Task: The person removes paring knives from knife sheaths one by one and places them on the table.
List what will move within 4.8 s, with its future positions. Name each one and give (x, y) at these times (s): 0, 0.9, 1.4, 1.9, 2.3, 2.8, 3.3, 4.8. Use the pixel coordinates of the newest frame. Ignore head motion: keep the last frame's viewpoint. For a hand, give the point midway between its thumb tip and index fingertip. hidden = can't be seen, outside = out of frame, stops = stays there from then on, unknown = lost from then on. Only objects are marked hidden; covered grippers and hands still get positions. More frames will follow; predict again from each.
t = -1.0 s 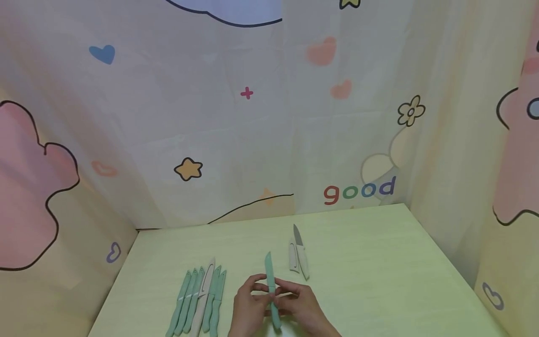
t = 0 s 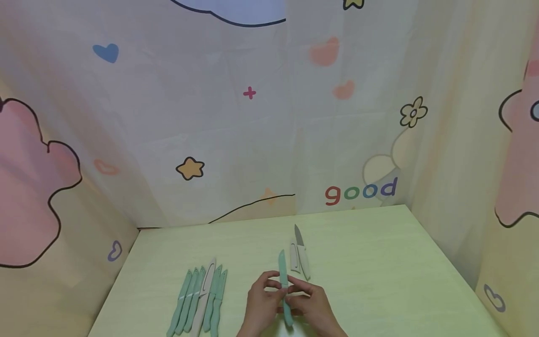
mint green paring knife with white blade: (286, 295) (289, 297) (289, 296) (288, 296) (290, 298) (289, 300) (289, 302) (296, 302)
left hand: (285, 273) (286, 264) (286, 263) (286, 264) (286, 263) (286, 261) (285, 260) (280, 259)
right hand: (286, 278) (290, 282) (287, 288) (287, 289) (288, 292) (289, 295) (289, 297) (296, 297)

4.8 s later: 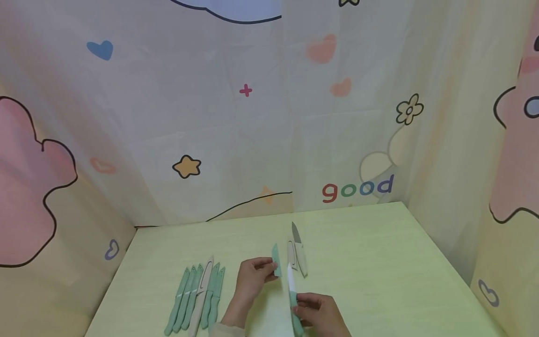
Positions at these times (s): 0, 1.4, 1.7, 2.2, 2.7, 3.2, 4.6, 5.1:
mint green paring knife with white blade: (293, 299) (309, 275) (315, 272) (322, 264) (324, 257) (325, 252) (322, 247) (322, 247)
mint green knife sheath: (276, 260) (302, 273) (307, 271) (313, 263) (318, 257) (318, 249) hidden hidden
left hand: (277, 256) (301, 268) (306, 267) (312, 259) (313, 251) (312, 247) stops
right hand: (293, 294) (308, 269) (313, 266) (319, 260) (323, 254) (323, 249) (322, 244) (321, 242)

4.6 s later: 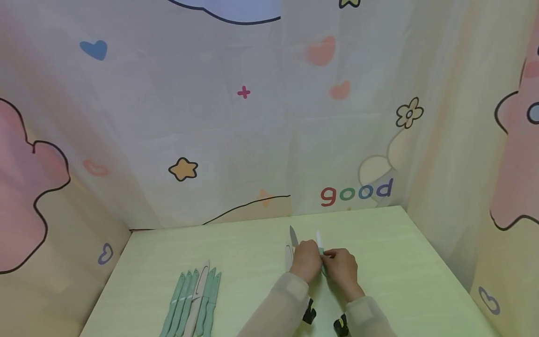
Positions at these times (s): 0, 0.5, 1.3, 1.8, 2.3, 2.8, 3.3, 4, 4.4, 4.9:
mint green paring knife with white blade: (211, 307) (211, 307) (211, 307) (211, 307) (211, 307) (215, 309) (216, 311) (228, 309) (247, 306) (265, 298)
mint green knife sheath: (216, 287) (216, 287) (216, 287) (216, 287) (216, 287) (219, 289) (216, 290) (224, 282) (244, 277) (263, 270)
left hand: (315, 250) (314, 251) (268, 272) (233, 290) (219, 306) (220, 310) (217, 307) (231, 298) (251, 294) (268, 287)
right hand: (321, 248) (319, 246) (281, 271) (253, 286) (234, 296) (225, 306) (228, 303) (241, 297) (253, 292) (269, 286)

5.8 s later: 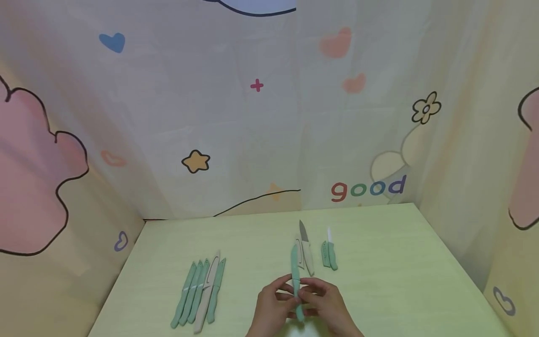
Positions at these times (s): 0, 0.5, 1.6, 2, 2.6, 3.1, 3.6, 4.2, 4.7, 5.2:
left hand: (298, 278) (301, 281) (296, 264) (295, 264) (297, 262) stops
right hand: (298, 277) (300, 281) (297, 289) stops

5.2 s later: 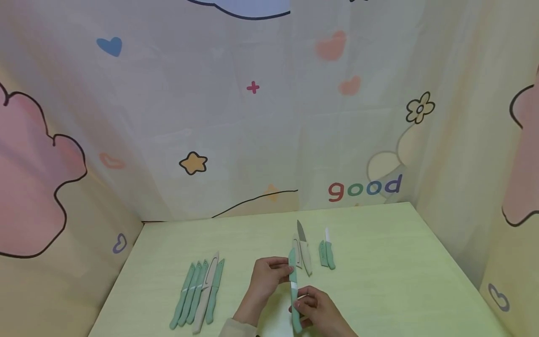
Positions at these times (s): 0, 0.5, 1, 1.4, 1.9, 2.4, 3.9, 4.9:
mint green paring knife with white blade: (295, 296) (295, 296) (294, 299) (294, 302) (292, 309) (296, 307) (298, 287) (292, 278)
mint green knife sheath: (292, 265) (292, 263) (292, 262) (291, 261) (287, 258) (285, 258) (291, 281) (286, 280)
left hand: (292, 258) (292, 257) (292, 256) (291, 255) (287, 252) (286, 253) (291, 274) (287, 272)
right hand: (294, 291) (294, 292) (294, 294) (294, 297) (292, 304) (295, 302) (296, 279) (292, 279)

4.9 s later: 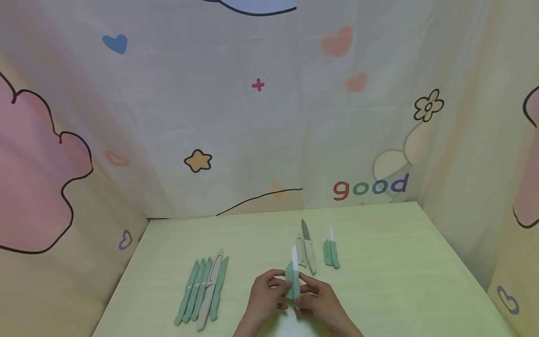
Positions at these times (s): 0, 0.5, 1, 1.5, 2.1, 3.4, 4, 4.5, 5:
mint green paring knife with white blade: (296, 277) (291, 272) (288, 268) (285, 265) (284, 262) (282, 254) stops
mint green knife sheath: (290, 279) (283, 272) (281, 269) (280, 266) (278, 264) (277, 257) stops
left hand: (291, 271) (284, 266) (282, 267) (279, 265) (279, 262) (273, 252) (262, 259) (242, 273) (231, 287)
right hand: (296, 278) (292, 277) (290, 272) (286, 268) (285, 268) (283, 255) (266, 263) (249, 278) (235, 287)

